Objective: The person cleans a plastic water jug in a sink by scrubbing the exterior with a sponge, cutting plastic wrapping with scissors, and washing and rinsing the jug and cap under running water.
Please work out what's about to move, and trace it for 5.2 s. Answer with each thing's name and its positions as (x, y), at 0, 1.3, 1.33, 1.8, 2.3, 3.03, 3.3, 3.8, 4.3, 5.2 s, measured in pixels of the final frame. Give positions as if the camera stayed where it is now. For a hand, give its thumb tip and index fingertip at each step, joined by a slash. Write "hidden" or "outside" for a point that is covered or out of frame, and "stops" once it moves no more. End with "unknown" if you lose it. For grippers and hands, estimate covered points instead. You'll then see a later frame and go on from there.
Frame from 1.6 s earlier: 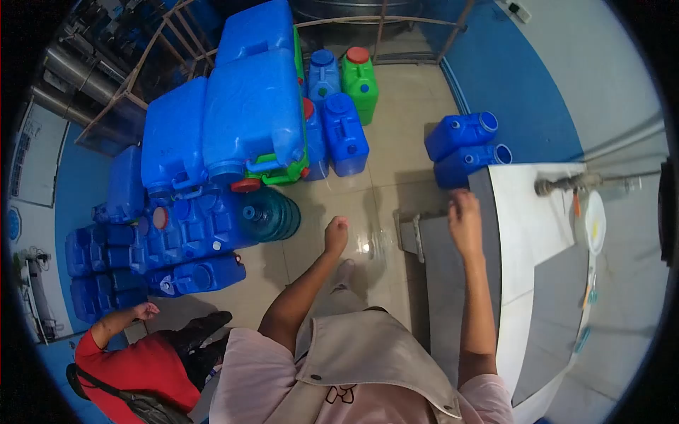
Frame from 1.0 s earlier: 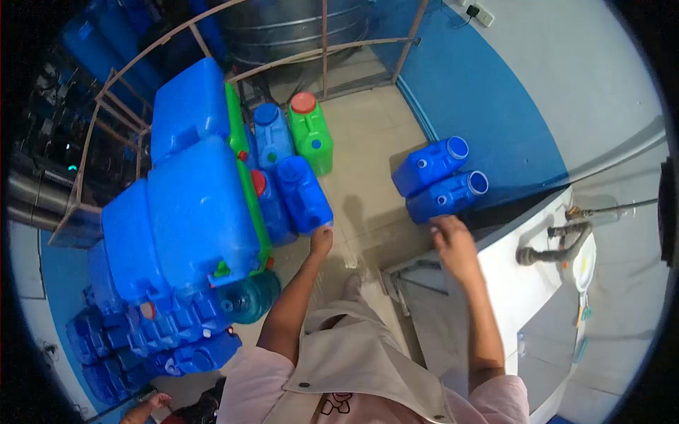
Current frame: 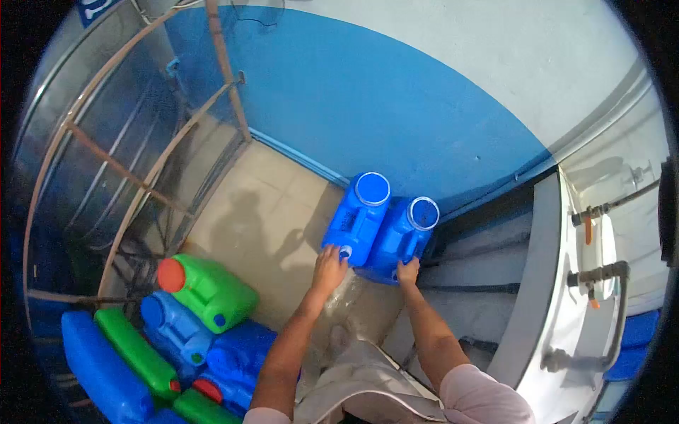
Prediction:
blue plastic water jug: (355, 223) (238, 410) outside (656, 215) (551, 332) (542, 334) (549, 327) (556, 329) (557, 339) (546, 305)
yellow sponge: (611, 261) (611, 261) (611, 261) (611, 261) (611, 261) (611, 261) (609, 264) (623, 319) (614, 330) (594, 351)
small blue spout cap: (345, 253) outside hidden hidden hidden hidden hidden hidden hidden hidden
large blue screw cap: (372, 189) hidden hidden (591, 398) (589, 329) (583, 328) (596, 303) (606, 295) (604, 321) (576, 271)
right hand: (397, 260)/(415, 255) outside outside (634, 332)/(632, 329) (633, 305)/(630, 307) (622, 259)/(620, 247) (608, 272)/(607, 251) (620, 326)/(626, 314) (614, 335)/(614, 329) (591, 353)/(596, 345)

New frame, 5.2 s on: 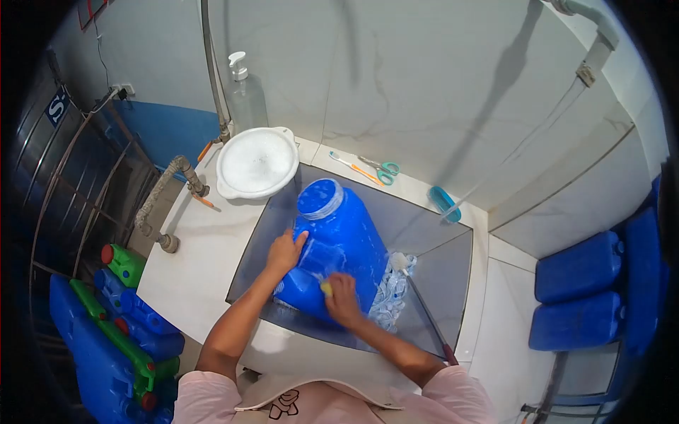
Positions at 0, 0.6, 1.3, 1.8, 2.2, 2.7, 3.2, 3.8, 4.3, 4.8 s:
blue plastic water jug: (337, 249) (324, 263) (326, 259) (337, 270) (353, 261) (351, 272) (354, 269) (342, 269) (364, 272) (386, 267)
yellow sponge: (327, 287) (320, 243) (370, 278) (369, 203) (383, 260) (366, 204) (374, 206) (312, 180) (270, 166) (270, 166)
small blue spout cap: hidden (263, 290) (262, 290) (287, 245) (312, 201) (359, 198) (377, 223) (387, 217) (396, 211) (388, 198)
large blue screw cap: (319, 198) (296, 204) (296, 204) (333, 215) (341, 291) (294, 290) (286, 282) (287, 291) (302, 279) (383, 294)
left hand: (308, 232)/(295, 234) (284, 235)/(275, 240) (283, 234)/(274, 240) (304, 249)/(296, 255) (332, 240)/(327, 226) (334, 245)/(331, 227) (341, 259)/(335, 241) (313, 232)/(304, 226) (362, 245)/(356, 230) (402, 240)/(394, 220)
right hand: (328, 291)/(328, 279) (322, 247)/(323, 240) (362, 280)/(373, 277) (372, 210)/(375, 198) (381, 262)/(378, 263) (366, 209)/(370, 208) (381, 205)/(371, 207) (315, 190)/(318, 172) (430, 219)/(421, 218) (439, 212)/(431, 213)

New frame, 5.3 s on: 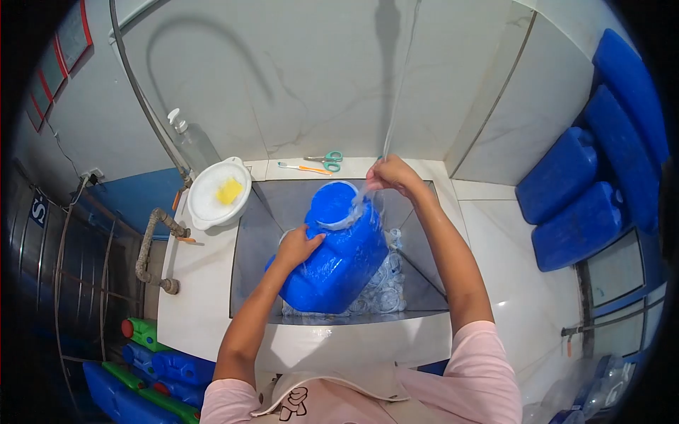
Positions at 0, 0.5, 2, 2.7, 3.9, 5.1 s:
blue plastic water jug: (334, 257) (345, 246) (363, 286) (370, 289) stops
teal-handled scissors: (327, 160) (327, 160) (329, 200) (323, 240) (333, 241) (296, 271)
small blue spout cap: (303, 205) (277, 233) hidden (312, 302) (282, 291) (282, 279)
large blue screw cap: (335, 205) (375, 203) (415, 294) stops
left hand: (322, 238)/(309, 234) (344, 224)/(332, 213) (323, 305)/(311, 300) (315, 310)/(306, 291) (279, 278)/(282, 283) (295, 276)/(292, 266)
right hand: (373, 170)/(368, 175) (375, 170)/(370, 176) (340, 206)/(342, 200) (330, 251)/(334, 239) (327, 251)/(333, 246) (299, 277)/(308, 266)

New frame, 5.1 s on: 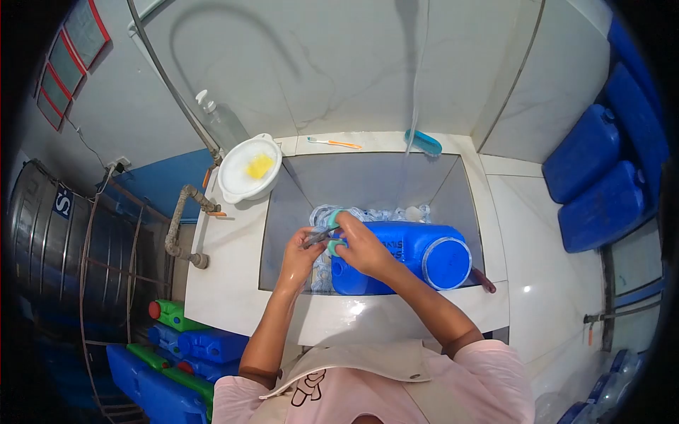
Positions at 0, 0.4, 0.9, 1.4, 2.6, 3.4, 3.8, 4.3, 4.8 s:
blue plastic water jug: (401, 258) (401, 258) (401, 258) (401, 258) (401, 258) (401, 258) (349, 265) (340, 264) (334, 267)
teal-handled scissors: (327, 234) (315, 242) (337, 225) (325, 239) (334, 198) (443, 201) (415, 236) (342, 247) (351, 194)
small blue spout cap: (313, 241) (314, 239) (316, 237) hidden (325, 225) (242, 240) (237, 243) stops
large blue screw cap: (447, 263) (447, 263) (447, 263) (447, 263) (447, 263) (447, 263) (382, 267) (350, 267) (355, 266)
small plastic seal wrapper: hidden hidden (319, 232) hidden (325, 214) (376, 184) hidden hidden hidden
left hand: (325, 241)/(322, 232) (328, 241)/(322, 231) (325, 241)/(321, 230) (326, 242)/(320, 229) (328, 229)/(322, 225) (248, 231)/(232, 231) (333, 245)/(331, 233) (330, 259)/(329, 248) (351, 264)/(335, 242)
right hand: (330, 240)/(339, 229) (334, 248)/(330, 234) (339, 240)/(340, 224) (341, 247)/(340, 231) (344, 209)/(347, 196) (441, 210)/(448, 204) (407, 243)/(410, 240) (342, 258)/(353, 244) (343, 189)/(339, 192)

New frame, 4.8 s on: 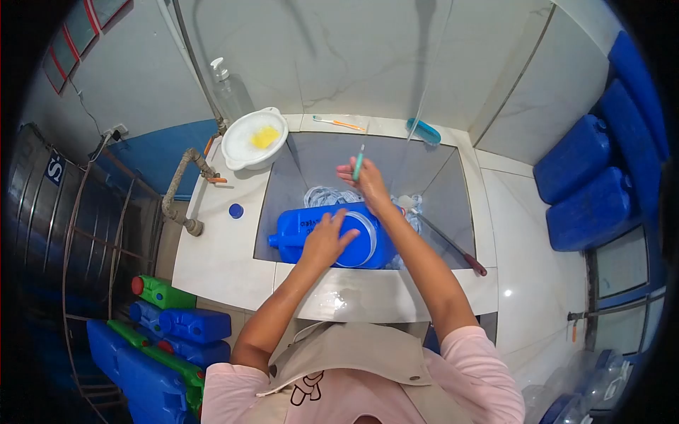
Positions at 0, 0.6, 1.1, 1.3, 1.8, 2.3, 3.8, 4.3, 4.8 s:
teal-handled scissors: (359, 164) (348, 213) (384, 188) (368, 235) (348, 197) (335, 214) (354, 138) (350, 121) (359, 119)
large blue screw cap: (353, 240) (347, 241) (352, 240) (348, 238) (341, 237) (318, 201) (290, 164) (285, 160) (294, 174)
large plastic seal wrapper: hidden hidden hidden (352, 214) (329, 217) (305, 179) (342, 163) hidden hidden
left hand: (353, 232)/(339, 211) (342, 239)/(326, 230) (365, 234)/(353, 210) (344, 220)/(328, 228) (327, 228)/(325, 233) (310, 189)/(307, 181) (284, 184)/(274, 180) (282, 174)/(275, 163) (294, 175)/(295, 171)
right hand: (352, 158)/(346, 162) (348, 210)/(356, 199) (379, 182)/(375, 174) (362, 229)/(371, 213) (340, 195)/(336, 196) (341, 210)/(334, 237) (359, 144)/(364, 139) (357, 120)/(358, 116) (248, 137)/(249, 125)

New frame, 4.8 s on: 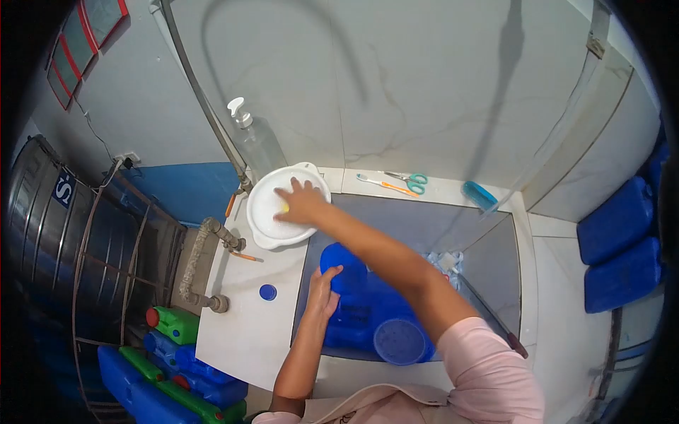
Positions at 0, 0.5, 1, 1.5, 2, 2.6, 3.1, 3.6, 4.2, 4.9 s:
blue plastic water jug: (373, 316) (373, 316) (373, 316) (373, 316) (373, 316) (373, 316) (373, 316) (398, 285) (396, 278) (375, 287)
yellow sponge: (284, 207) (352, 263) (388, 236) (400, 273) (411, 309) (409, 307) (382, 311) (434, 230) (373, 296) (401, 320)
large blue screw cap: (342, 267) (380, 251) (371, 263) (273, 282) stops
translucent inner lid: (400, 341) (400, 341) (400, 341) (400, 341) (404, 345) (401, 343) (285, 290) stops
left hand: (341, 268)/(341, 259) (345, 243)/(372, 241) (342, 250)/(365, 248) (248, 274)/(241, 272) (394, 327)/(394, 319) (394, 326)/(389, 323) (267, 290)/(265, 290) (393, 286)/(376, 274) (373, 271)/(356, 278) (333, 275)/(323, 285)
right hand: (281, 211)/(281, 192) (356, 270)/(354, 254) (390, 246)/(396, 235) (385, 360)/(387, 355) (408, 322)/(409, 311) (412, 312)/(411, 306) (395, 323)/(388, 315) (436, 237)/(433, 233) (382, 303)/(375, 292) (404, 319)/(402, 314)

